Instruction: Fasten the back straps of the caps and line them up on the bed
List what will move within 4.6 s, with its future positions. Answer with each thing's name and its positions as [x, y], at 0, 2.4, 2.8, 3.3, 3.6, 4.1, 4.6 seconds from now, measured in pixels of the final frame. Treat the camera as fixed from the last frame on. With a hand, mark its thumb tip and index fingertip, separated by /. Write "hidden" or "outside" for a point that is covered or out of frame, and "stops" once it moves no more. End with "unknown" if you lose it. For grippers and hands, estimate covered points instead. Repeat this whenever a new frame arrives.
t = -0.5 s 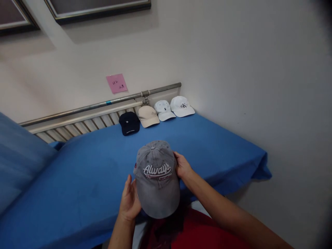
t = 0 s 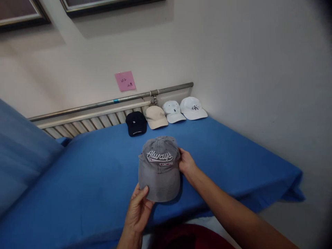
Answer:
gray Always baseball cap: [160, 168] [119, 132] stops
left hand: [147, 186]/[145, 176] [111, 136]/[110, 136] [113, 135]/[112, 134] [115, 141]/[113, 140] [128, 148]/[127, 145] [138, 144]/[130, 137] [136, 141]/[120, 130]

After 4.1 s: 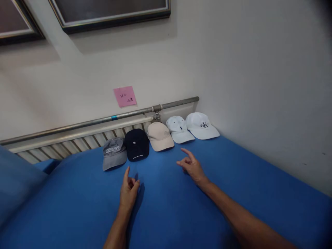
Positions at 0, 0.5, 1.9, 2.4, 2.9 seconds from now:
white CK baseball cap: [202, 126] [202, 126] [202, 126] [204, 124] [186, 138]
left hand: [139, 178]/[129, 166] [136, 179]/[115, 163] unknown
right hand: [177, 161]/[180, 150] [184, 160]/[188, 140] [210, 135]/[212, 135] [211, 131]/[208, 132] [203, 151]/[206, 151]

